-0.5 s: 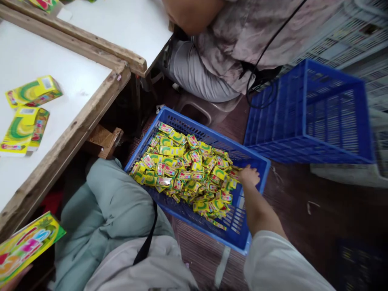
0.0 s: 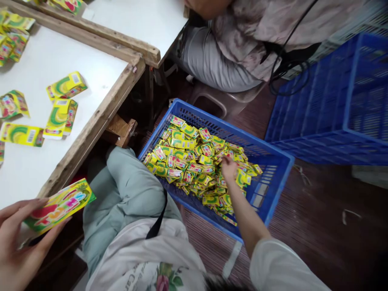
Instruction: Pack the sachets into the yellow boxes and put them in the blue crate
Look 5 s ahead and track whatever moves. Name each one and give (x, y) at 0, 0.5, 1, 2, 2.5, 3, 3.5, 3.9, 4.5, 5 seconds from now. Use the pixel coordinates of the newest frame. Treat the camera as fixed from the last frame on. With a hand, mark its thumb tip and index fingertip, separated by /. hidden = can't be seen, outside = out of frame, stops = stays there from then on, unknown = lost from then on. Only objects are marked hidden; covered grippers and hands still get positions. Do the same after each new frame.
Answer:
yellow box: hidden (18, 236) outside outside outside (2, 223) (4, 232) hidden hidden hidden
yellow box: hidden outside outside outside outside outside outside outside (12, 211) (26, 205)
right hand: (215, 160)/(215, 155) (200, 195)/(201, 190) outside outside outside outside outside (110, 173)/(118, 160) outside outside

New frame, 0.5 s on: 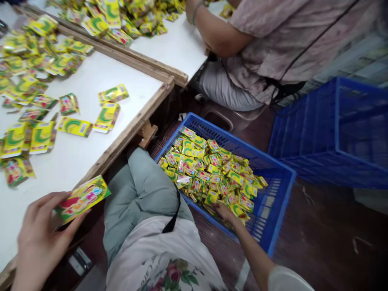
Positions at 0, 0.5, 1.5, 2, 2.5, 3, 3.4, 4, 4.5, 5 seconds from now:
yellow box: (82, 199) (52, 187) (63, 186) (30, 213) (63, 191) (67, 196) hidden hidden hidden hidden
yellow box: (18, 171) (18, 171) (18, 171) (18, 171) (18, 171) (18, 171) (21, 181) (75, 180) (81, 179) hidden
left hand: (81, 207)/(70, 190) (43, 191)/(38, 169) (89, 182)/(56, 178) (74, 200)/(21, 206) (93, 185)/(67, 176) (83, 191)/(67, 175) (12, 183)/(28, 172) (93, 180)/(60, 174) (100, 175)/(79, 165) (22, 164)/outside
right hand: (211, 201)/(212, 197) (61, 187)/(43, 159) (46, 184)/(40, 174) (26, 218)/outside (40, 192)/(32, 186) (58, 197)/(42, 188) (149, 162)/(151, 154) (56, 177)/(56, 181) (58, 179)/(52, 171) (139, 162)/(144, 156)

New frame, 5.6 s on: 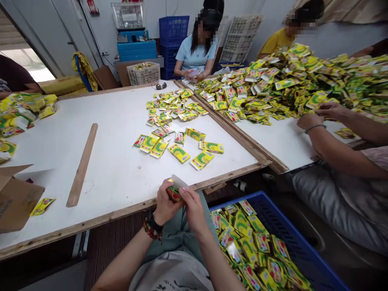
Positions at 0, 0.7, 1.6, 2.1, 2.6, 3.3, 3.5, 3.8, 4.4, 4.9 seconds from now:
yellow box: (149, 143) (149, 143) (178, 181) (182, 190) (187, 193) hidden hidden hidden hidden hidden
yellow box: (159, 148) (159, 148) (159, 148) (159, 148) (159, 148) (160, 148) (160, 149) (178, 185) (180, 185) (186, 186)
left hand: (183, 197)/(172, 184) (189, 195)/(183, 181) (184, 185)/(176, 170) (188, 196)/(178, 184) (195, 199)/(187, 178) (161, 163)/(168, 155) (159, 155)/(166, 153) (178, 169)/(181, 172) (188, 188)/(175, 171) (193, 189)/(180, 174)
right hand: (180, 187)/(171, 180) (179, 190)/(174, 178) (183, 191)/(179, 174) (190, 184)/(182, 178) (187, 188)/(184, 179) (230, 205)/(229, 197) (220, 204)/(217, 195) (191, 192)/(191, 174) (185, 194)/(182, 177) (191, 184)/(188, 174)

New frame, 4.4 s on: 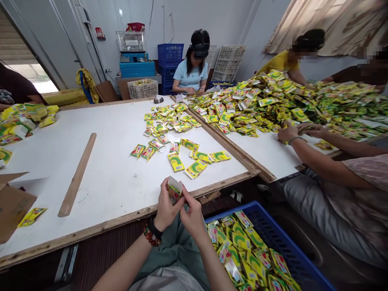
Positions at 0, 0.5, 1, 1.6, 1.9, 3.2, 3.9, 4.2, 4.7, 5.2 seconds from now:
yellow box: (175, 192) (180, 193) (182, 196) (186, 203) hidden hidden hidden hidden hidden hidden
yellow box: (176, 162) (176, 162) (176, 162) (176, 162) (178, 163) (183, 192) (182, 189) (201, 209) hidden hidden
yellow box: (148, 153) (148, 153) (148, 153) (148, 153) (148, 153) (148, 153) (148, 153) (148, 153) (162, 170) (177, 190)
left hand: (182, 195)/(170, 178) (187, 197)/(175, 182) (185, 198)/(180, 187) (192, 214)/(193, 197) (173, 165)/(181, 162) (190, 199)/(182, 183) (189, 194)/(184, 183) (190, 196)/(187, 182) (161, 174)/(163, 166) (186, 199)/(171, 178)
right hand: (179, 201)/(177, 184) (185, 191)/(182, 182) (178, 195)/(173, 185) (194, 202)/(186, 191) (229, 218)/(226, 209) (181, 191)/(179, 182) (180, 191)/(178, 180) (207, 203)/(202, 196) (197, 206)/(196, 197) (181, 204)/(181, 191)

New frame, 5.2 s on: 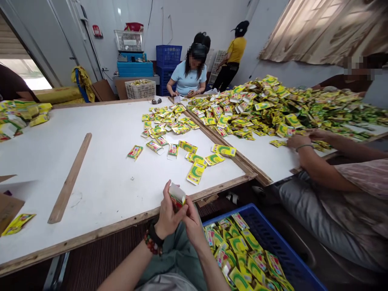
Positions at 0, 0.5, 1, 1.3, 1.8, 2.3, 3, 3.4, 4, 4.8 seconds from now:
yellow box: (135, 152) (135, 152) (135, 152) (135, 152) (180, 195) (182, 197) (184, 201) hidden hidden hidden
yellow box: (195, 174) (195, 174) (195, 174) (195, 174) (195, 174) (195, 174) (195, 174) (195, 174) (186, 186) (182, 200)
left hand: (185, 204)/(170, 182) (188, 208)/(180, 188) (186, 204)/(181, 195) (163, 172)/(158, 164) (169, 188)/(184, 188) (189, 201)/(177, 184) (190, 206)/(185, 193) (193, 214)/(187, 191) (188, 197)/(177, 173) (189, 206)/(183, 190)
right hand: (180, 210)/(180, 196) (178, 202)/(175, 192) (175, 200)/(172, 186) (222, 220)/(223, 212) (187, 205)/(191, 186) (190, 203)/(182, 195) (183, 195)/(179, 186) (206, 209)/(202, 201) (196, 178)/(189, 170) (181, 194)/(178, 187)

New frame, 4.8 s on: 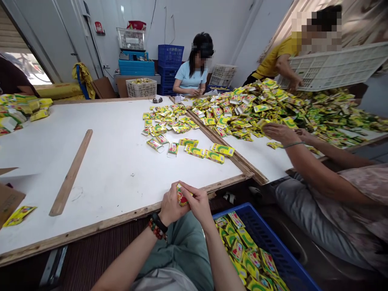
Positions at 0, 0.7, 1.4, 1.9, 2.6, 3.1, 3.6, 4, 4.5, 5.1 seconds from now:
yellow box: hidden (190, 167) (181, 189) (187, 200) (190, 202) hidden hidden hidden hidden hidden
yellow box: (214, 156) (214, 156) (214, 156) (214, 156) (214, 156) (217, 154) (190, 188) (189, 194) (188, 191) hidden
yellow box: (222, 150) (222, 150) (222, 150) (222, 150) (222, 150) (222, 150) (222, 150) (222, 150) (222, 150) (214, 153)
left hand: (189, 201)/(183, 186) (183, 191)/(183, 189) (189, 195)/(176, 176) (191, 204)/(185, 189) (197, 211)/(190, 188) (188, 195)/(189, 194) (192, 200)/(182, 177) (193, 202)/(184, 182) (192, 198)/(186, 189) (192, 197)/(193, 189)
right hand: (181, 189)/(178, 182) (199, 182)/(200, 168) (189, 187)/(180, 179) (190, 196)/(185, 187) (195, 203)/(188, 193) (207, 158)/(207, 147) (194, 189)/(182, 183) (189, 195)/(183, 186) (183, 189)/(179, 179) (221, 165)/(216, 150)

